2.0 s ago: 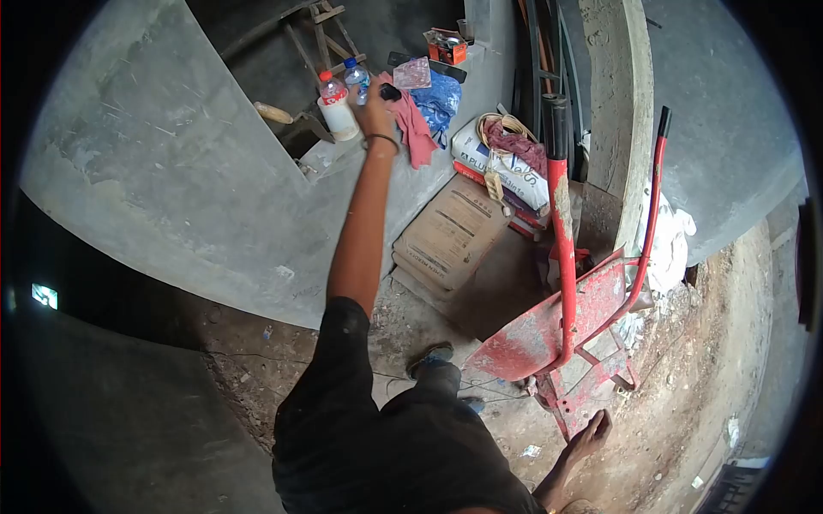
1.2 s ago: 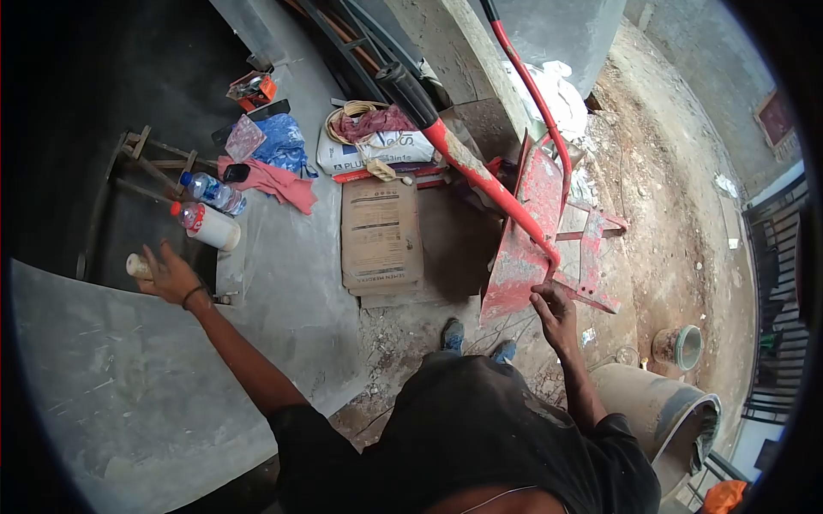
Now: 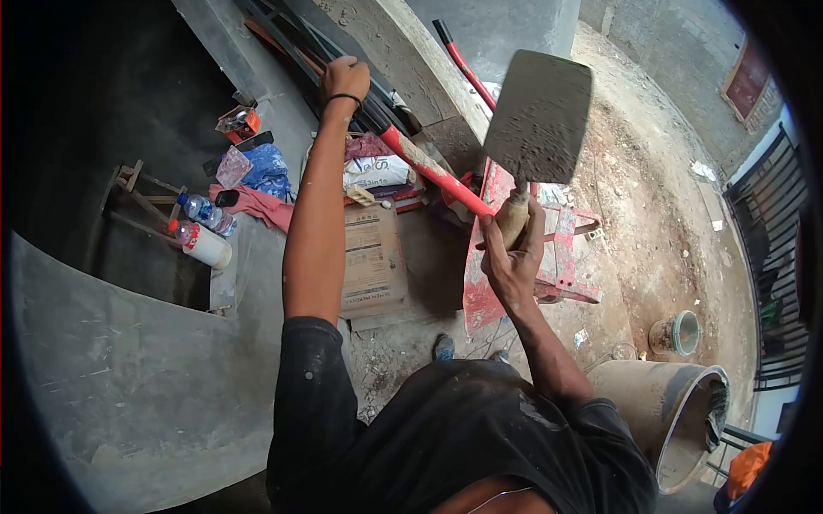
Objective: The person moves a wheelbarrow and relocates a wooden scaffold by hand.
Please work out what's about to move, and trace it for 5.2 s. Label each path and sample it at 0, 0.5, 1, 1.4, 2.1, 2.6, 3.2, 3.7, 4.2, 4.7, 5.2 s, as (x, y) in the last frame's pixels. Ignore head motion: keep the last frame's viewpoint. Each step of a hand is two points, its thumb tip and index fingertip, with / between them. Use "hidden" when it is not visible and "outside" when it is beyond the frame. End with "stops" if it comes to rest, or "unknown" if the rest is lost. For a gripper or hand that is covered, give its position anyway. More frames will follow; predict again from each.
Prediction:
red wheelbarrow: (504, 263) (507, 229) (510, 230) (502, 262) (502, 243) (502, 240) (500, 244) (499, 250) (506, 228) stops
wooden-handled trowel: (531, 152) (432, 174) (431, 156) (445, 178) (464, 107) (455, 77) (450, 184) (455, 171) (403, 184) (410, 175) (396, 173)
left hand: (358, 66)/(351, 56) (358, 77)/(362, 63) (355, 71)/(343, 55) (346, 73)/(327, 52) (341, 73)/(312, 53) (347, 67)/(314, 52) (340, 72)/(308, 58) (332, 74)/(302, 57) (359, 78)/(327, 53) (355, 76)/(327, 55) (356, 76)/(340, 52)
right hand: (486, 219)/(512, 196) (453, 239)/(460, 209) (456, 220)/(464, 201) (478, 204)/(483, 186) (491, 173)/(492, 163) (474, 143)/(481, 136) (498, 186)/(492, 182) (488, 212)/(493, 201) (440, 225)/(443, 213) (438, 216)/(448, 201) (428, 213)/(440, 200)

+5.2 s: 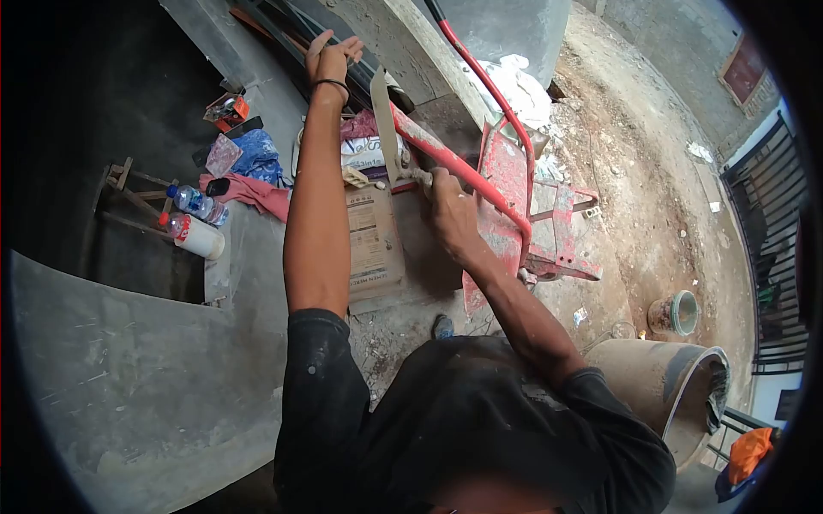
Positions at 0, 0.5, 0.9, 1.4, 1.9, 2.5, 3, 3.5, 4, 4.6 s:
wooden-handled trowel: (391, 149) (409, 131) (391, 137) (382, 141) (423, 158) (378, 145) (387, 143) (408, 114) (406, 94) (419, 109)
left hand: (346, 52)/(328, 30) (348, 53)/(331, 34) (343, 47)/(314, 35) (348, 50)/(316, 35) (346, 51)/(317, 33) (346, 49)/(322, 32) (347, 51)/(325, 34) (344, 52)/(312, 34) stops
right hand: (425, 190)/(437, 176) (441, 190)/(459, 171) (440, 188)/(446, 177) (419, 196)/(429, 179) (444, 208)/(454, 199) (412, 194)/(419, 185) (431, 193)/(436, 183) (451, 162)/(446, 150) (461, 131)/(457, 127) (487, 129)/(466, 122)

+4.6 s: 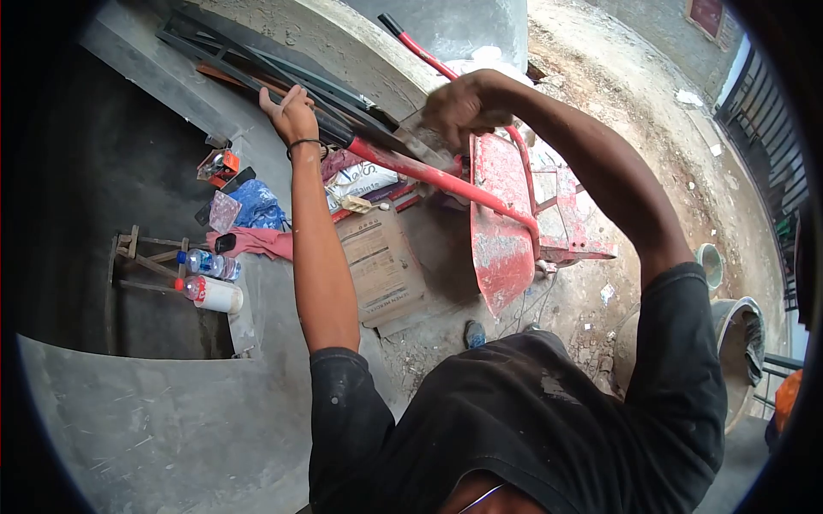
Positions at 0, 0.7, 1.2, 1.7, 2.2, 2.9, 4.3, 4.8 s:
red wheelbarrow: (504, 216) (505, 211) (505, 210) (501, 213) (503, 223) (515, 212) (524, 188) (522, 182)
wooden-handled trowel: (390, 137) (372, 106) (366, 59) (437, 158) (380, 121) (556, 196) (629, 234) (700, 183)
left hand: (299, 89)/(268, 88) (293, 93)/(261, 95) (303, 100)/(257, 95) (294, 97)/(263, 99) (296, 97)/(259, 97) (304, 100)/(292, 79) (305, 97)/(303, 80) (303, 96)/(283, 92)
right hand: (461, 142)/(441, 139) (436, 142)/(436, 132) (414, 91)/(408, 77) (468, 154)/(462, 145) (432, 144)/(420, 126) (558, 234)/(569, 227) (611, 251)/(613, 250) (675, 176)/(676, 180)

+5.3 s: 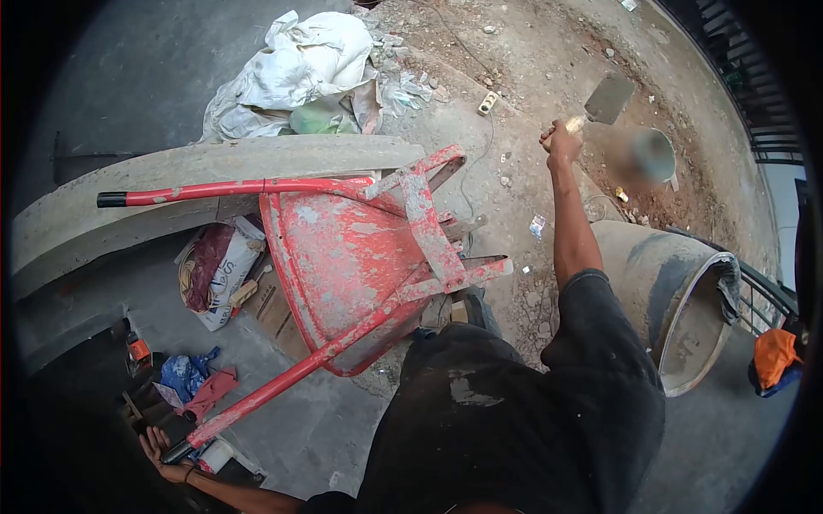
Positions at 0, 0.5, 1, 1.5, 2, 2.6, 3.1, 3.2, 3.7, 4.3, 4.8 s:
red wheelbarrow: (350, 260) (348, 261) (349, 261) (350, 261) (335, 274) (284, 319) (260, 351) (257, 352) (250, 369) (244, 375) (239, 380)
wooden-handled trowel: (599, 107) (592, 151) (616, 127) (567, 143) (376, 141) (132, 216) (107, 209) (136, 211) (112, 214) (140, 222) (143, 215)
right hand: (549, 125)/(550, 129) (566, 140)/(568, 142) (585, 140)/(587, 143) (545, 163)/(551, 164) (405, 197)/(408, 186) (158, 189)/(152, 186) (137, 176)/(132, 181) (142, 169)/(139, 173) (133, 178)/(132, 177) (161, 185)/(149, 193) (172, 184)/(164, 187)

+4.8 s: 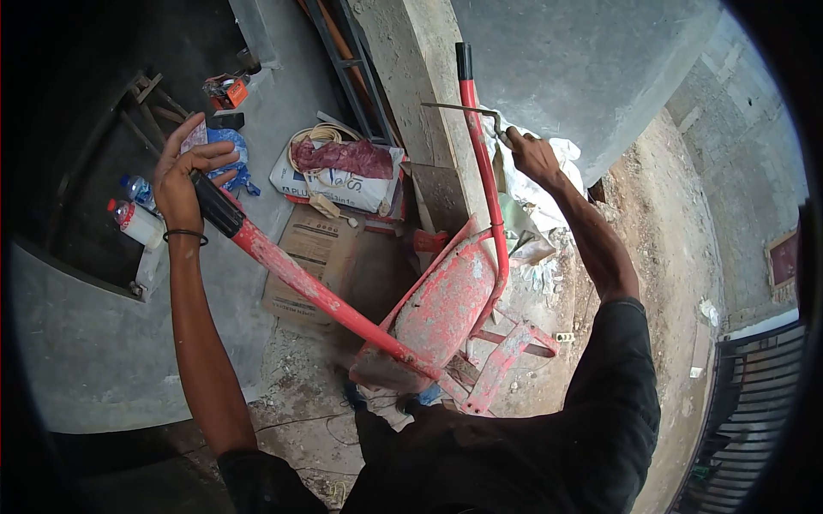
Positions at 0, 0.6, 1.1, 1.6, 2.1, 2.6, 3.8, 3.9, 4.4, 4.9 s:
red wheelbarrow: (437, 308) (435, 312) (428, 317) (430, 320) (432, 317) (418, 327) (435, 337) (420, 343) (353, 377) (260, 435)
wooden-handled trowel: (476, 111) (471, 120) (476, 150) (484, 114) (502, 124) (503, 122) (505, 191) (522, 203) (358, 369) (142, 300)
left hand: (199, 163)/(203, 116) (199, 162)/(205, 116) (197, 162)/(200, 117) (200, 164)/(203, 122) (199, 160)/(204, 115) (198, 163)/(201, 121) (199, 161)/(201, 115) (200, 160)/(201, 114) (198, 153)/(212, 128) (201, 438)/(197, 426)
right hand: (518, 148)/(512, 138) (520, 150)/(514, 138) (527, 154)/(526, 153) (525, 138)/(526, 139) (509, 167)/(517, 161) (510, 159)/(508, 161) (518, 209)/(517, 220) (525, 229)/(520, 240) (379, 400)/(382, 380) (161, 310)/(160, 292)

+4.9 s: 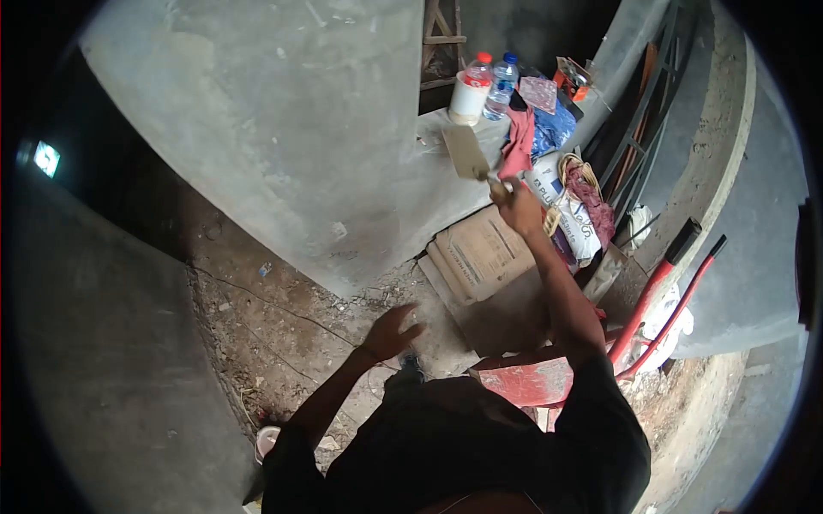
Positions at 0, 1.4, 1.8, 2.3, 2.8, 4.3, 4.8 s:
wooden-handled trowel: (473, 163) (414, 145) hidden hidden hidden hidden hidden
left hand: (420, 334)/(410, 316) (284, 345)/(285, 343) (238, 311)/(238, 307) (216, 221)/(218, 216) (223, 165)/(224, 163) unknown
right hand: (495, 195)/(505, 182) (404, 153)/(433, 147) (372, 335)/(385, 335) (285, 270)/(293, 271) (284, 184)/(291, 186) unknown

